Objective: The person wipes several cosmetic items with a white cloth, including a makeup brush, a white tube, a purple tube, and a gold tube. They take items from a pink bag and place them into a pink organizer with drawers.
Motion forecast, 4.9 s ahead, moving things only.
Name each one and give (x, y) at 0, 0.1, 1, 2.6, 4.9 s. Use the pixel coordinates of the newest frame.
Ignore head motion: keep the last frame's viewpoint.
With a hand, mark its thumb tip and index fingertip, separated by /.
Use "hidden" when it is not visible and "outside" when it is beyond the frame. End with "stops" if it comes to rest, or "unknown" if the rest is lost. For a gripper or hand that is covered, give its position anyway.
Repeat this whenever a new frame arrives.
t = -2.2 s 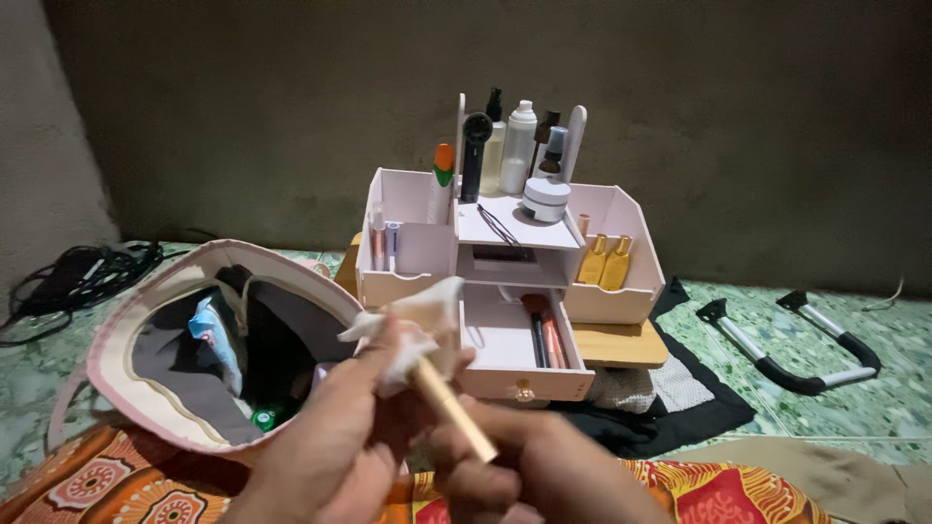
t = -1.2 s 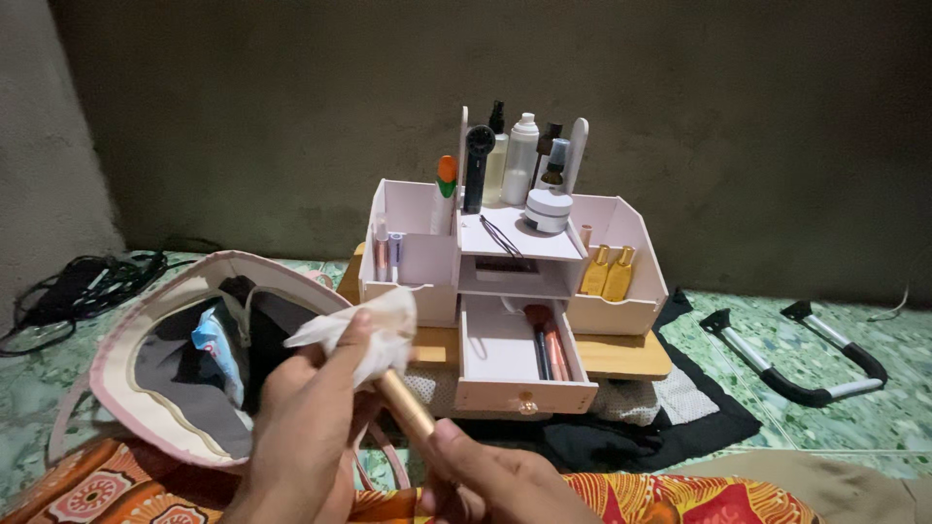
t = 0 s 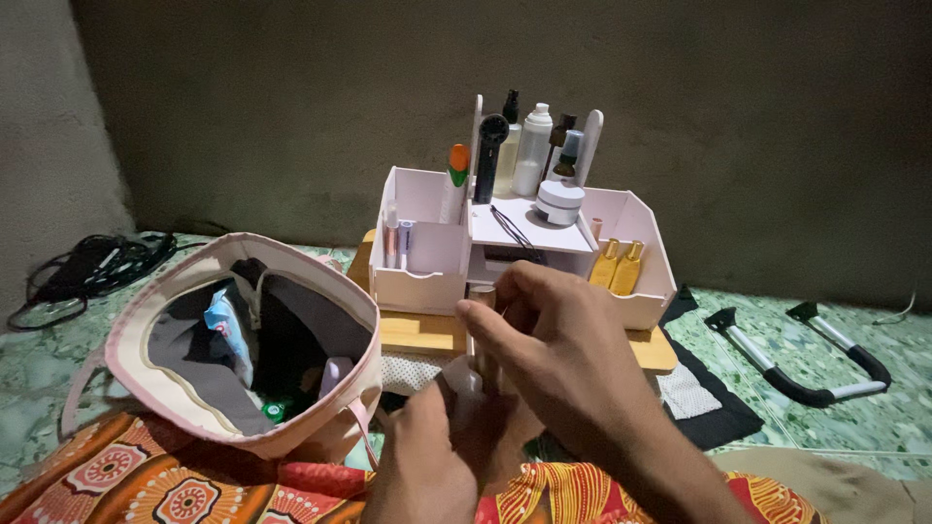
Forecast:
gold cosmetic tube: (482, 332) (492, 353) (476, 373) hidden (420, 244)
white wiping cloth: (463, 378) (469, 397) (459, 448) (502, 469) (392, 415)
left hand: (490, 394)/(481, 395) (495, 393)/(486, 415) (449, 351)/(489, 416) (485, 412)/(494, 432) (401, 389)/(428, 394)
right hand: (469, 304)/(492, 326) (478, 290)/(493, 313) (499, 295)/(482, 352) (488, 412)/(478, 419) (418, 217)/(426, 209)

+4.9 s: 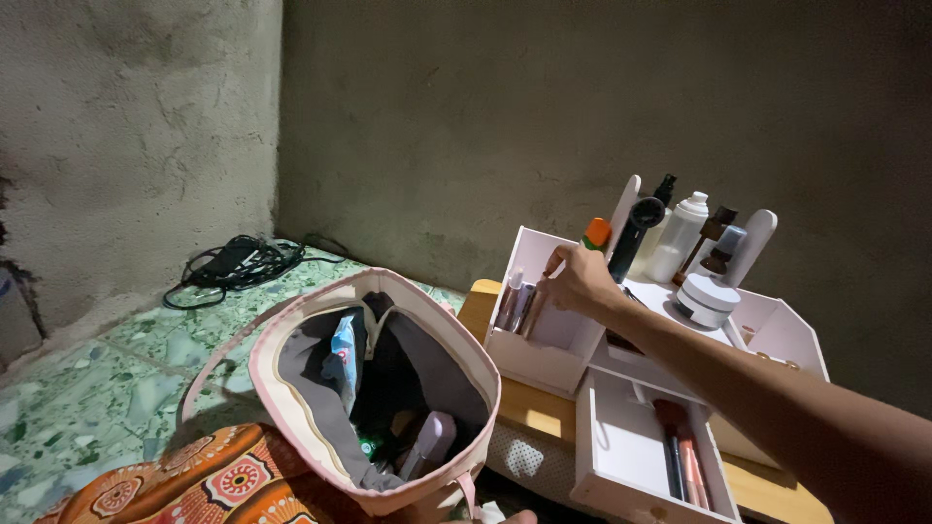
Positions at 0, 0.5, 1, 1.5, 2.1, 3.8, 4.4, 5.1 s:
white wiping cloth: (491, 514) (497, 506) (579, 499) outside outside hidden outside (689, 390)
lilac rectangular compact case: (431, 442) (431, 442) (431, 442) (431, 442) (431, 442) hidden (417, 359) (589, 440)
left hand: (508, 486)/(534, 499) (465, 459)/(487, 455) (521, 444)/(523, 448) (364, 461)/(361, 453) (368, 479)/(365, 457) (370, 471)/(370, 456) (380, 329)/(400, 353) (574, 396)/(668, 398)
right hand: (543, 286)/(552, 278) (553, 264)/(580, 244) (622, 489)/(618, 497) outside outside unknown

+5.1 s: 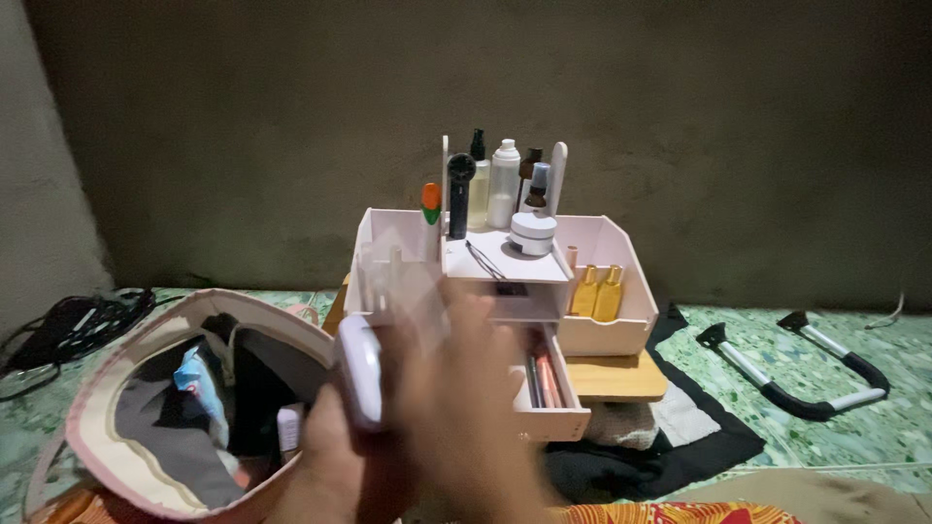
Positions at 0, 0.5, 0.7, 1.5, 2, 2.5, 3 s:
white wiping cloth: (419, 306) (418, 308) (386, 305) (400, 360) (547, 429) (515, 364) (536, 360)
lilac rectangular compact case: (361, 373) (391, 392) (389, 387) (377, 365) (369, 351) (420, 356) (439, 375)
left hand: (354, 342)/(435, 319) (380, 341)/(441, 329) (391, 346)/(454, 333) (366, 370)/(390, 361) (322, 305)/(356, 291) (380, 286)/(432, 285) (410, 305)/(456, 315)
right hand: (409, 305)/(452, 273) (424, 332)/(430, 293) (410, 358)/(404, 321) (388, 407)/(395, 394) (583, 377)/(546, 415) (477, 328)/(478, 325) (497, 318)/(489, 319)

